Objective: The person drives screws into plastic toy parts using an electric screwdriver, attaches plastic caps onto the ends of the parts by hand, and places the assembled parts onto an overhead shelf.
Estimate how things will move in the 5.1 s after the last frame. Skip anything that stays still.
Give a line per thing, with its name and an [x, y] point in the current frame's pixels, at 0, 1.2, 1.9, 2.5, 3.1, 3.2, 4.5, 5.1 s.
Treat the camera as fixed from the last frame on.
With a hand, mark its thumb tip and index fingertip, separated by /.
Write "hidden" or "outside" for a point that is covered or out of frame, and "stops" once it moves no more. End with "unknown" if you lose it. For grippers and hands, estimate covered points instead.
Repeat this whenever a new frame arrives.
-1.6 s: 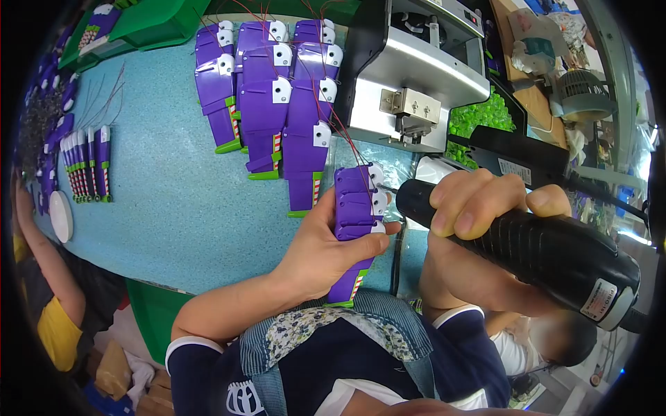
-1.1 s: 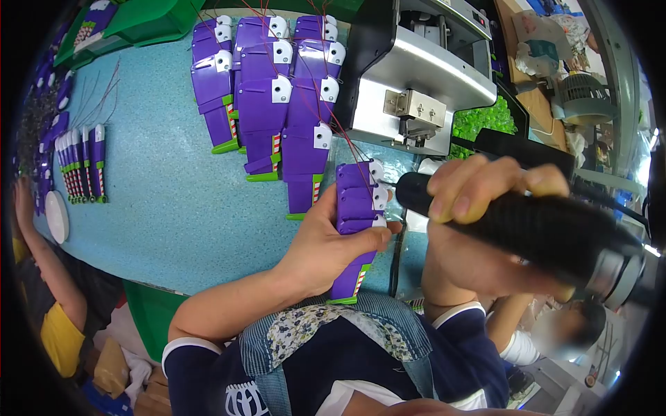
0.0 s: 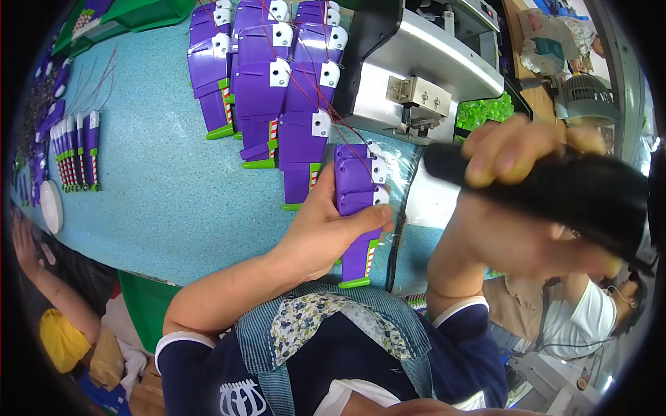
black electric screwdriver: [552, 189] [523, 250] [543, 202] [537, 203] [529, 231] [522, 227] [558, 230] [501, 177]
bunch of purple toy wings: [359, 210] [354, 209] [365, 222] [371, 223] [371, 221] [369, 220] [358, 211] [344, 238]
left hand: [393, 214]/[371, 168] [385, 218]/[363, 168] [396, 235]/[385, 189] [400, 242]/[390, 192] [402, 232]/[390, 186] [401, 230]/[388, 184] [392, 203]/[380, 183] [334, 271]/[394, 244]
right hand: [602, 291]/[590, 123] [560, 319]/[545, 181] [600, 294]/[581, 131] [587, 298]/[568, 120] [572, 317]/[555, 157] [566, 314]/[546, 149] [600, 330]/[618, 154] [429, 259]/[436, 130]

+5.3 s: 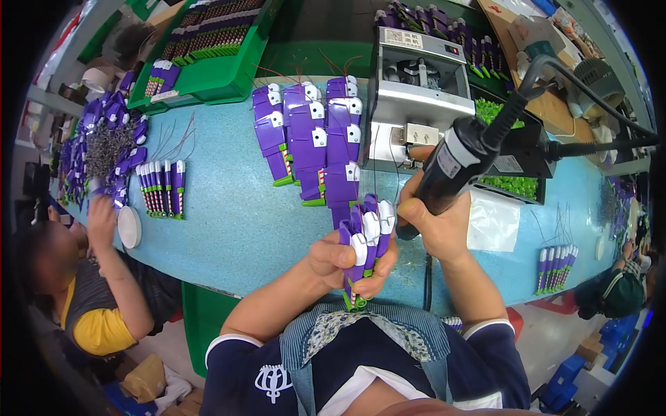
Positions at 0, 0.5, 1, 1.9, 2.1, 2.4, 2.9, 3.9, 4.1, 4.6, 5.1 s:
black electric screwdriver: [447, 172] [456, 155] [436, 165] [431, 188] [433, 192] [435, 191] [498, 179] [462, 207] [462, 196] [484, 193] [468, 200]
bunch of purple toy wings: [363, 245] [260, 127] [272, 136] stops
bunch of purple toy wings: [173, 189] [173, 189] [177, 182] [203, 218] [201, 219] [207, 229] [237, 223] [371, 233] [371, 229] [375, 227] [375, 224]
left hand: [341, 255]/[394, 239] [267, 100]/[247, 113] [197, 185]/[166, 173] [214, 210]/[193, 187] [215, 213]/[205, 197] [222, 233]/[206, 202] [255, 234]/[242, 202] [399, 243]/[392, 214] [399, 233]/[393, 209] [401, 240]/[391, 200] [402, 232]/[388, 195]
right hand: [398, 205]/[416, 151] [421, 176]/[435, 124] [408, 184]/[421, 128] [411, 189]/[423, 138] [413, 195]/[425, 142] [417, 194]/[430, 144] [529, 208]/[475, 128] [514, 289]/[451, 160] [514, 274]/[451, 148] [555, 260]/[480, 138] [530, 265]/[462, 144]

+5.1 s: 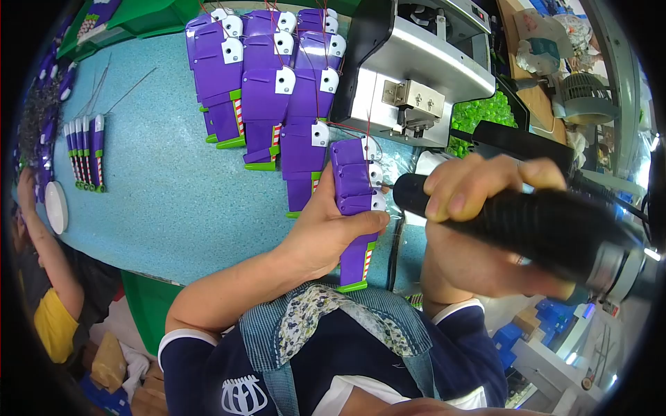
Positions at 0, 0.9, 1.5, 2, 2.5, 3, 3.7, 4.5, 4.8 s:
black electric screwdriver: [522, 224] [522, 248] [540, 180] [508, 192] [546, 157] [504, 200] [521, 230] [561, 219] [560, 218]
bunch of purple toy wings: [357, 208] [358, 207] [361, 213] [369, 219] [363, 212] [368, 215] [364, 209] [318, 212] [300, 111]
left hand: [389, 219]/[368, 166] [388, 215]/[368, 166] [388, 224]/[371, 174] [395, 240]/[383, 182] [392, 222]/[376, 175] [394, 225]/[380, 176] [393, 199]/[377, 177] [294, 210]/[364, 192] [328, 84]/[333, 82]
right hand: [564, 305]/[540, 156] [562, 328]/[541, 183] [602, 268]/[568, 108] [565, 287]/[509, 115] [599, 246]/[558, 100] [563, 294]/[510, 122] [584, 317]/[567, 151] [599, 276]/[583, 145] [591, 273]/[560, 146]

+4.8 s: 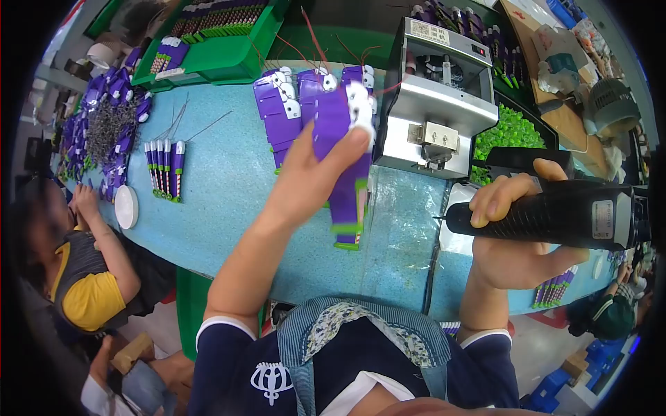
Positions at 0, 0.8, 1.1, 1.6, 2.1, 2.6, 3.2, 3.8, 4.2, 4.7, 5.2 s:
black electric screwdriver: [546, 215] [495, 196] [483, 194] [491, 198] [516, 191] [529, 162] [494, 227] [515, 194] [490, 221] [513, 149] [496, 235]
bunch of purple toy wings: [343, 151] [360, 139] stops
bunch of purple toy wings: [172, 171] [164, 162] [200, 188] [210, 196] [224, 210] [366, 234] [392, 240] [392, 235] stops
left hand: [352, 131]/[363, 129] [183, 165]/[158, 160] [210, 177]/[180, 158] [218, 193]/[207, 166] [234, 209]/[217, 189] [389, 249]/[382, 210] [417, 246]/[410, 219] [416, 241]/[407, 208] [415, 241]/[404, 204] [417, 227]/[407, 212] [416, 234]/[404, 207]
right hand: [591, 267]/[538, 150] [557, 222]/[487, 131] [547, 223]/[480, 133] [559, 228]/[488, 139] [581, 234]/[508, 128] [582, 236]/[513, 107] [540, 310]/[494, 175] [583, 264]/[518, 127] [533, 296]/[484, 168] [587, 212]/[502, 103] [545, 313]/[500, 184]

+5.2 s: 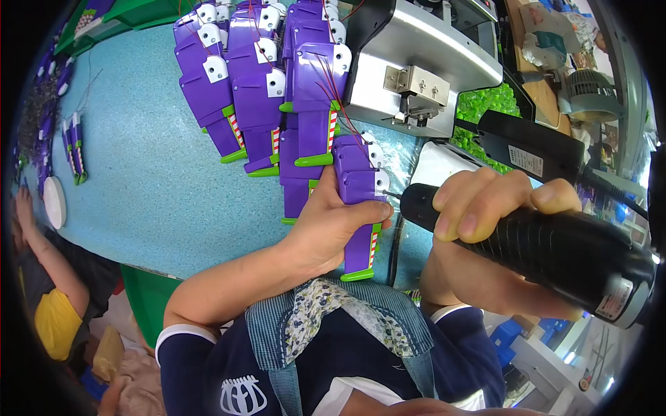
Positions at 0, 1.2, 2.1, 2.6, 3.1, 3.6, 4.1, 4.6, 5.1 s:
black electric screwdriver: [531, 243] [519, 183] [520, 191] [539, 198] [530, 217] [512, 199] [517, 203] [528, 187] [531, 198]
bunch of purple toy wings: [360, 203] [371, 216] [368, 212] [366, 205] [375, 211] [374, 209] [376, 208] [379, 208] [279, 194]
left hand: [391, 209]/[372, 171] [398, 235]/[388, 180] [403, 219]/[388, 170] [400, 197]/[383, 174] [408, 208]/[387, 175] [403, 213]/[380, 169] [403, 216]/[351, 146] [400, 222]/[356, 150] [329, 240]/[326, 166]
right hand: [567, 333]/[556, 183] [579, 281]/[525, 94] [579, 292]/[528, 106] [608, 297]/[587, 110] [592, 332]/[591, 121] [585, 287]/[487, 96] [584, 295]/[520, 99] [605, 288]/[562, 99] [580, 267]/[534, 130]

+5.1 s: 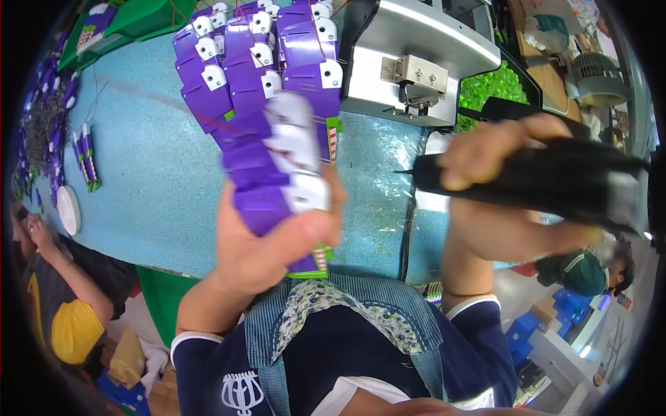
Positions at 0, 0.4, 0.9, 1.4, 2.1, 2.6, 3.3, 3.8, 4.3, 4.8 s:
black electric screwdriver: [533, 179] [507, 164] [617, 118] [573, 124] [514, 239] [484, 167] [532, 162] [486, 148] [475, 140] [484, 141]
bunch of purple toy wings: [279, 187] [269, 190] [371, 220] [373, 203] [372, 207] [336, 231] [194, 96] [218, 82] stops
bunch of purple toy wings: [86, 158] [86, 158] [86, 158] [86, 158] [86, 158] [86, 158] [86, 158] [86, 158] [98, 182] [89, 199]
left hand: [325, 228]/[322, 157] [289, 189]/[296, 152] [408, 227]/[389, 194] [406, 205]/[388, 173] [405, 205]/[387, 173] [312, 254]/[387, 213] [196, 47]/[216, 40] [166, 102]/[135, 82] [83, 166]/[71, 147] [87, 197]/[84, 175]
right hand: [591, 253]/[530, 107] [562, 238]/[483, 88] unknown

